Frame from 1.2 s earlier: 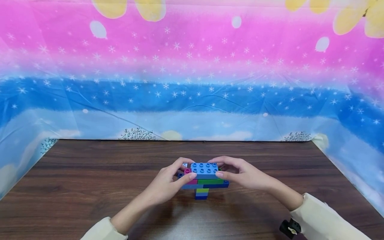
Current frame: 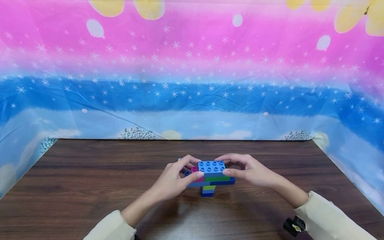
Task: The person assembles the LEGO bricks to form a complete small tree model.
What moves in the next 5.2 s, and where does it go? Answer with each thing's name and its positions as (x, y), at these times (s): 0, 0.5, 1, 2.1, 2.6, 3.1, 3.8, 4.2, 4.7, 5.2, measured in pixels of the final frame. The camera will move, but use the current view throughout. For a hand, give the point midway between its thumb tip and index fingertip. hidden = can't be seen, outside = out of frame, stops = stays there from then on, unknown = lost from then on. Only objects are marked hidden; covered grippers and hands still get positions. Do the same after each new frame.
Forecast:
small pale blue square brick: (183, 165) (183, 165) (183, 165) (183, 165) (183, 165) (182, 165) (181, 164) (177, 160) (177, 158) (189, 160)
left hand: (199, 166) (199, 167) (199, 167) (177, 156) (176, 156) (177, 159) (176, 161) (172, 157) (172, 155) (182, 156)

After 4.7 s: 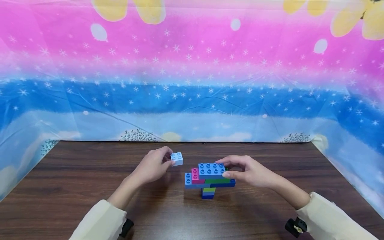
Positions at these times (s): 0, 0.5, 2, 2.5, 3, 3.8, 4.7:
small pale blue square brick: (176, 159) (188, 159) (213, 165) stops
left hand: (172, 157) (182, 158) (208, 162) (207, 162) (207, 163) (207, 163) (195, 171)

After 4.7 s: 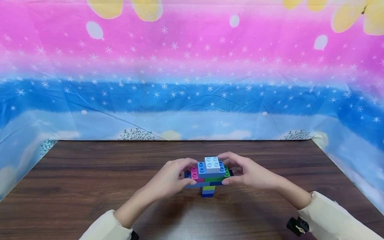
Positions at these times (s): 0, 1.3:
multicolored LEGO tree model: (209, 179) (205, 167)
small pale blue square brick: (212, 165) (205, 146)
left hand: (194, 170) (184, 164)

